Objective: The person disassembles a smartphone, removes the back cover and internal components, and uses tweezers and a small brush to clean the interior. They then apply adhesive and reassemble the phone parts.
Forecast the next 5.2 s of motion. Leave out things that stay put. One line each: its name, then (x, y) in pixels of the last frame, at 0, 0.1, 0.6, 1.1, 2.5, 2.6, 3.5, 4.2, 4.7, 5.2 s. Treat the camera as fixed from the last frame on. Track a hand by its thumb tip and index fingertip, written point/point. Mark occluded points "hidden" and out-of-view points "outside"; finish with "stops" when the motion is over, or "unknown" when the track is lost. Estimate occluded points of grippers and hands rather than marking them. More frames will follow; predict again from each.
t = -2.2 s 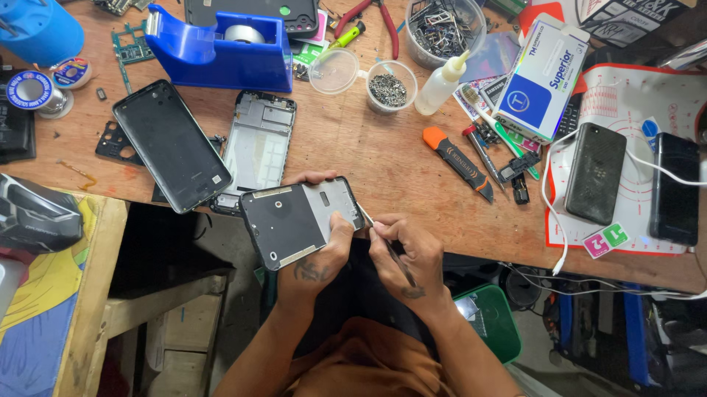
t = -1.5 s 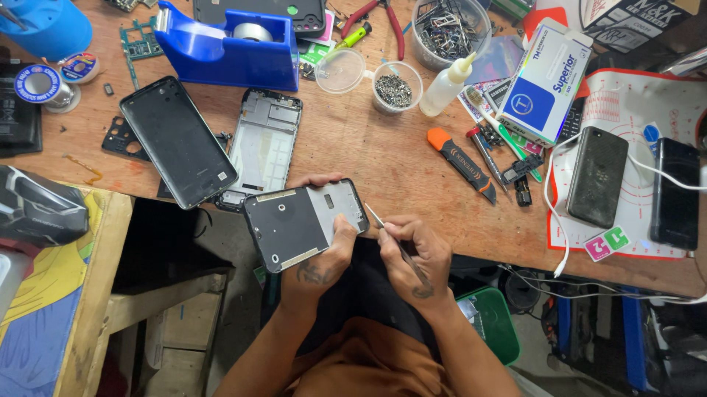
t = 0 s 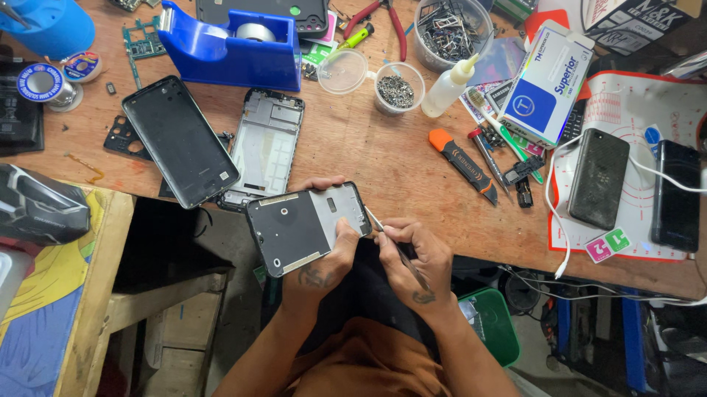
black and silver phone screen panel: (308, 227) (309, 230) (330, 258) (317, 249) (294, 240) (292, 241) (307, 227) stops
thin metal scalpel-like tool: (397, 248) (399, 248) (421, 251) (406, 292) (439, 271) (437, 267) (425, 238) (407, 249) (399, 253) (401, 268)
left hand: (345, 226)/(325, 188) (345, 229)/(326, 188) (360, 283)/(366, 235) (345, 269)/(345, 220) (332, 251)/(328, 208) (330, 249)/(323, 203) (343, 227)/(328, 182) (345, 228)/(327, 185) stops
right hand: (383, 235)/(389, 235) (387, 237)/(390, 234) (408, 261)/(405, 246) (425, 312)/(414, 305) (412, 269)/(411, 263) (433, 267)/(425, 272) (421, 234)/(415, 201) (401, 240)/(402, 214) (387, 235)/(393, 235) (389, 247)/(395, 246)

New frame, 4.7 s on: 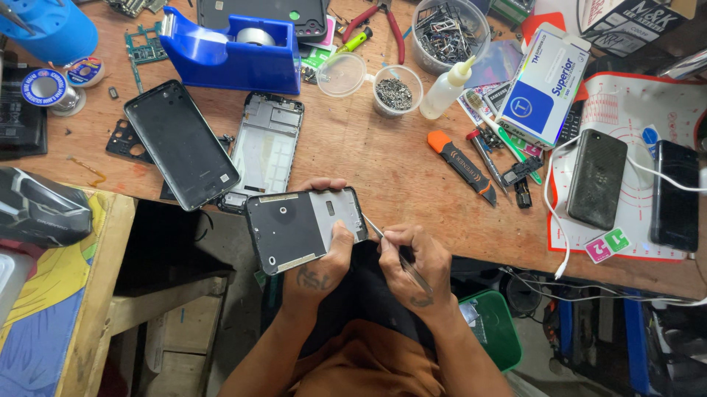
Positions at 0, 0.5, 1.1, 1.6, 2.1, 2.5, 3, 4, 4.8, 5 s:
thin metal scalpel-like tool: (398, 254) (400, 268) (391, 248) (390, 239) (386, 243) (397, 246) (393, 245) (388, 237) (388, 237) (395, 238)
right hand: (386, 236)/(392, 235) (388, 247)/(393, 246) (381, 226)/(385, 228) (375, 222)/(381, 221) (373, 224)/(385, 232) (382, 226)/(387, 235) (377, 225)/(387, 236) (373, 220)/(384, 229) (371, 221)/(383, 227) (377, 221)/(389, 229)

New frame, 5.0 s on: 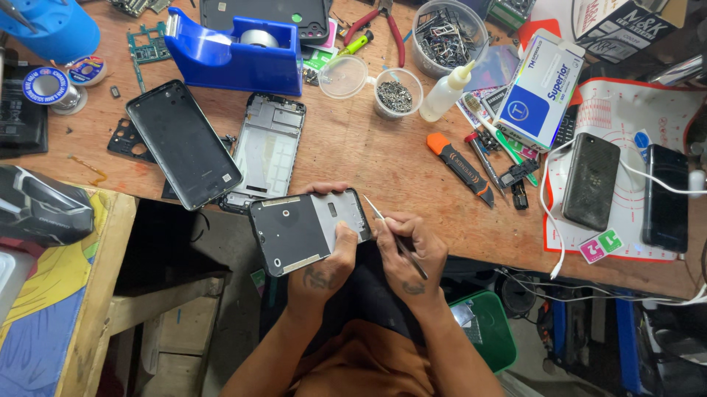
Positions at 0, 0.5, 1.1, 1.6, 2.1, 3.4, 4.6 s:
black and silver phone screen panel: (309, 230) (308, 230) (305, 218) (306, 221) (306, 216) (308, 215) (291, 211)
thin metal scalpel-like tool: (395, 238) (384, 242) (383, 231) (390, 238) (388, 234) (388, 241) (424, 226)
left hand: (346, 224)/(328, 192) (346, 230)/(333, 193) (343, 226)/(323, 184) (346, 228)/(326, 187) (349, 224)/(336, 188) (343, 227)/(338, 195) (322, 230)/(323, 185)
right hand: (378, 222)/(390, 230) (370, 222)/(381, 228) (367, 218)/(377, 221) (372, 220)/(385, 228) (371, 219)/(380, 224) (374, 220)/(384, 226) (416, 219)/(413, 207)

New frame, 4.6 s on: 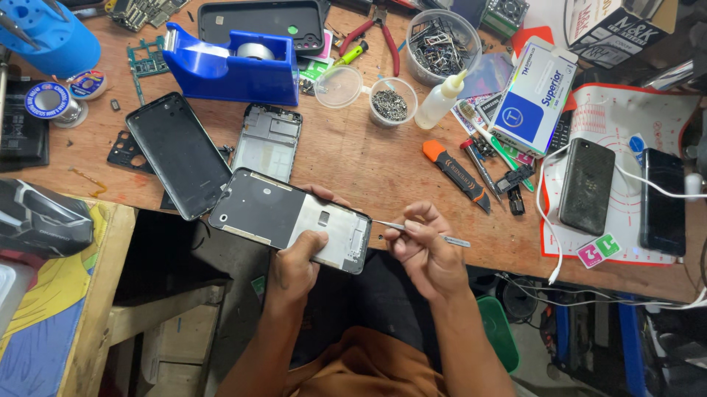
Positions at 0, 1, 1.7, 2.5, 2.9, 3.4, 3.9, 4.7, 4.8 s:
black and silver phone screen panel: (289, 219) (322, 249) (327, 228) (338, 195) (343, 187) (344, 176) (338, 184) (328, 193) (327, 194)
thin metal scalpel-like tool: (422, 233) (456, 264) (434, 262) (439, 246) (441, 238) (479, 244) (412, 279) stops
left hand: (320, 238)/(322, 194) (348, 271)/(368, 236) (357, 237)/(351, 204) (344, 200)/(345, 204) (353, 187)/(331, 154) (349, 209)/(316, 156) (347, 218)/(323, 187) (353, 233)/(321, 210) (351, 235)/(319, 210)
right hand: (414, 226)/(411, 214) (429, 253)/(424, 243) (421, 250)/(412, 247) (434, 228)/(424, 211) (420, 230)/(426, 215) (459, 233)/(431, 213) (385, 251)/(406, 264) (382, 248)/(399, 260) (383, 247)/(400, 258)

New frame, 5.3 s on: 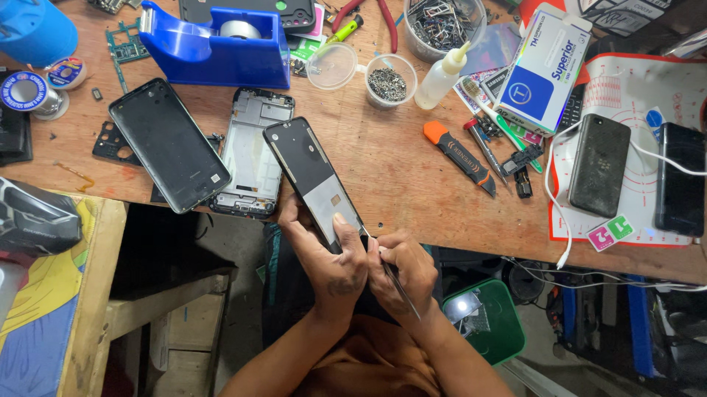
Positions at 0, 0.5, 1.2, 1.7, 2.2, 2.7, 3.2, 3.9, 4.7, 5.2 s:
thin metal scalpel-like tool: (392, 276) (400, 271) (384, 270) (406, 249) (389, 275) (381, 267) (395, 271) (385, 279) (390, 262) (394, 275)
left hand: (340, 220)/(306, 194) (339, 227)/(302, 205) (332, 214)/(298, 179) (329, 216)/(302, 180) stops
right hand: (369, 241)/(384, 255) (373, 240)/(390, 252) (362, 236)/(378, 255) (376, 226)/(389, 241) (363, 242)/(380, 255) (358, 236)/(373, 250) (368, 244)/(389, 254) (364, 252)/(375, 261) (363, 243)/(378, 244) (368, 247)/(386, 256)

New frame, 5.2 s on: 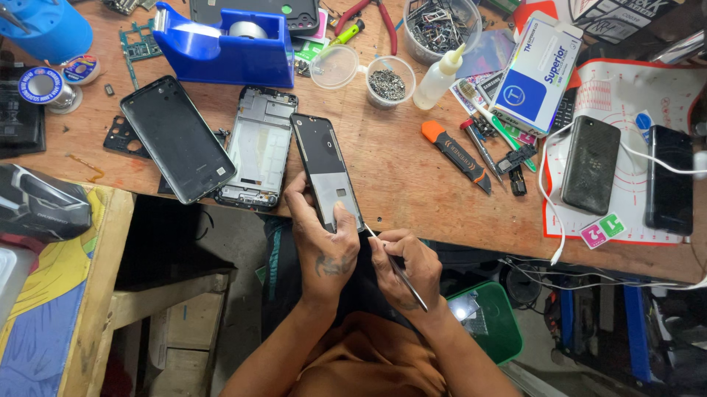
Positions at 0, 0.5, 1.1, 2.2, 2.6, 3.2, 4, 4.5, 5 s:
thin metal scalpel-like tool: (397, 268) (388, 259) (382, 257) (378, 240) (384, 254) (383, 264) (369, 219) (373, 227) (375, 224)
right hand: (372, 240)/(389, 249) (365, 230)/(384, 246) (364, 247)/(375, 243) (364, 224)/(372, 223) (370, 237)/(379, 238) (369, 241)/(378, 247) (356, 207)/(365, 205) (361, 216)/(370, 217) (359, 212)/(371, 212)

